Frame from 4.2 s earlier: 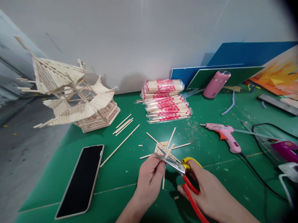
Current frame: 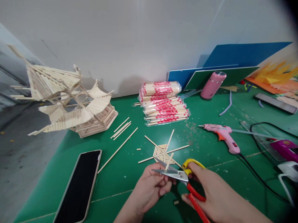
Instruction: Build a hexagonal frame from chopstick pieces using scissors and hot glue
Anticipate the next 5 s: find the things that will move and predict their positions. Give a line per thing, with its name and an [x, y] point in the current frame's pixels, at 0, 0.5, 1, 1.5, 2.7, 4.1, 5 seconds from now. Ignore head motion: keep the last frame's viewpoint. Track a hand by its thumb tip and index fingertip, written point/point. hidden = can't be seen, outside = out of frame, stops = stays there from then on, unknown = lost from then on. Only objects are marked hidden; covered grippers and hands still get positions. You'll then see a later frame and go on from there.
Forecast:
scissors with red and yellow handles: [185, 178] [185, 176] [183, 172] [186, 176] [182, 168] [178, 161] [177, 160]
short wooden chopstick piece: [169, 162] [171, 161] [169, 156] [171, 162] [163, 154] [159, 150] [159, 150]
left hand: [169, 173]/[165, 181] [169, 170]/[166, 179] [168, 166]/[170, 169] [170, 173]/[170, 178] [173, 150]/[172, 156] [170, 141]/[166, 150] [171, 141]/[167, 150]
right hand: [185, 198]/[187, 182] [187, 196]/[187, 181] [184, 188]/[186, 172] [187, 196]/[188, 178] [187, 176]/[189, 168] [183, 169]/[185, 163] [182, 169]/[184, 162]

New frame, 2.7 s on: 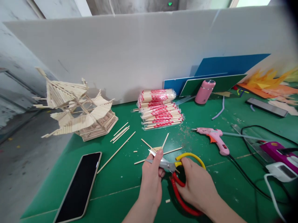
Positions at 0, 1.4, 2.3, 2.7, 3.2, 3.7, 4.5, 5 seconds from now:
scissors with red and yellow handles: [173, 168] [170, 162] [170, 162] [171, 159] [178, 153] [192, 143] stops
short wooden chopstick piece: [154, 154] [151, 150] [151, 150] [151, 150] [159, 150] [151, 161] [157, 175] [164, 167]
left hand: [161, 149]/[162, 155] [160, 142]/[158, 150] [161, 142]/[158, 151] [162, 141]/[159, 148] [158, 148]/[160, 150] [152, 159]/[154, 158] [161, 172]/[162, 174] [139, 179]/[142, 173]
right hand: [177, 175]/[180, 168] [175, 169]/[177, 163] [174, 170]/[176, 163] [177, 166]/[178, 160] [185, 161]/[186, 154] [196, 153]/[201, 145] [165, 176]/[163, 177] [170, 166]/[169, 169]

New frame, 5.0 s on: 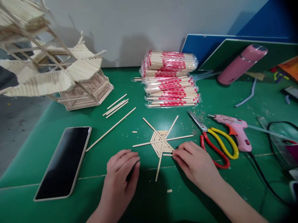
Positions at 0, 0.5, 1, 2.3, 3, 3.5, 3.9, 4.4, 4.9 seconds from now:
left hand: [137, 166]/[141, 161] [166, 164]/[168, 159] [163, 166]/[167, 157] [163, 165]/[166, 158] [165, 164]/[166, 159] [166, 160]/[167, 159] [165, 156]/[166, 158] stops
right hand: [177, 156]/[174, 158] [176, 156]/[172, 157] [179, 154]/[178, 154] [181, 154]/[178, 155] [181, 155]/[178, 157] stops

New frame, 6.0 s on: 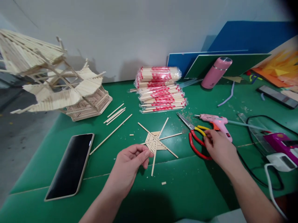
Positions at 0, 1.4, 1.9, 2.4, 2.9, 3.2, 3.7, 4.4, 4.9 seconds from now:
scissors with red and yellow handles: [193, 129] [184, 154] [182, 164] [180, 165] [179, 167] [179, 167] [180, 169] [184, 173] [184, 171]
short wooden chopstick piece: [145, 144] [154, 152] [153, 148] [155, 151] [155, 151] [155, 151] [155, 152] [160, 154] [162, 157]
left hand: [150, 150]/[149, 153] [157, 154]/[157, 155] [153, 150]/[154, 149] [155, 154]/[154, 153] [154, 154]/[153, 155] [153, 155]/[153, 156] [154, 156]/[156, 158] [155, 160]/[165, 160] [158, 162]/[167, 163]
right hand: [205, 137]/[204, 134] [179, 171]/[183, 154] [185, 183]/[184, 163] [182, 187]/[181, 164] [179, 189]/[179, 165] [180, 188]/[179, 162] [178, 190]/[181, 172] [184, 189]/[180, 175] [180, 183]/[182, 173]

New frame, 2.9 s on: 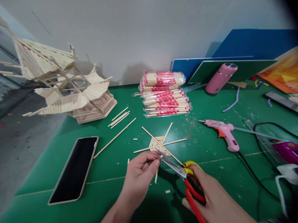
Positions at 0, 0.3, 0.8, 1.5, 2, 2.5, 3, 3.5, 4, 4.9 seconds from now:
scissors with red and yellow handles: [184, 175] [185, 175] [185, 177] [189, 181] [190, 179] [187, 176] [188, 176] [189, 177] [189, 177] [187, 173]
short wooden chopstick piece: [160, 157] [160, 158] [161, 159] [166, 162] [168, 164] [166, 160] [168, 162] [168, 162] [166, 162] [166, 158]
left hand: [160, 160]/[158, 162] [159, 162]/[158, 163] [160, 163]/[162, 165] [161, 167]/[171, 168] [164, 169]/[173, 171] [164, 166]/[171, 169] [163, 167]/[172, 170] [164, 166]/[172, 171] [165, 166]/[174, 173] [164, 163]/[169, 169]
right hand: [184, 199]/[184, 172] [185, 198]/[184, 169] [184, 200]/[186, 180] [190, 199]/[185, 184] [185, 193]/[187, 181] [184, 192]/[187, 176] [186, 194]/[189, 176] [186, 192]/[191, 184] [187, 190]/[188, 181] [182, 189]/[185, 175]

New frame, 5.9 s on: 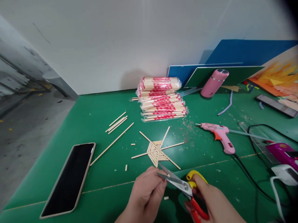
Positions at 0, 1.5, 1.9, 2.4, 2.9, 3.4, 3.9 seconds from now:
scissors with red and yellow handles: [189, 188] [190, 190] [219, 155] [196, 166] [198, 142] stops
short wooden chopstick piece: [167, 176] [167, 179] [171, 177] [168, 172] [146, 168] [167, 168] [167, 162]
left hand: [165, 180]/[175, 189] [168, 180]/[173, 190] [173, 176]/[175, 186] [169, 173]/[171, 179] [150, 168]/[152, 168] [164, 170]/[169, 173] [156, 168]/[159, 163]
right hand: [187, 205]/[185, 189] [191, 206]/[189, 196] [210, 163]/[214, 158] [194, 182]/[196, 165] [204, 155]/[211, 144] [173, 169]/[167, 169] [176, 163]/[173, 164]

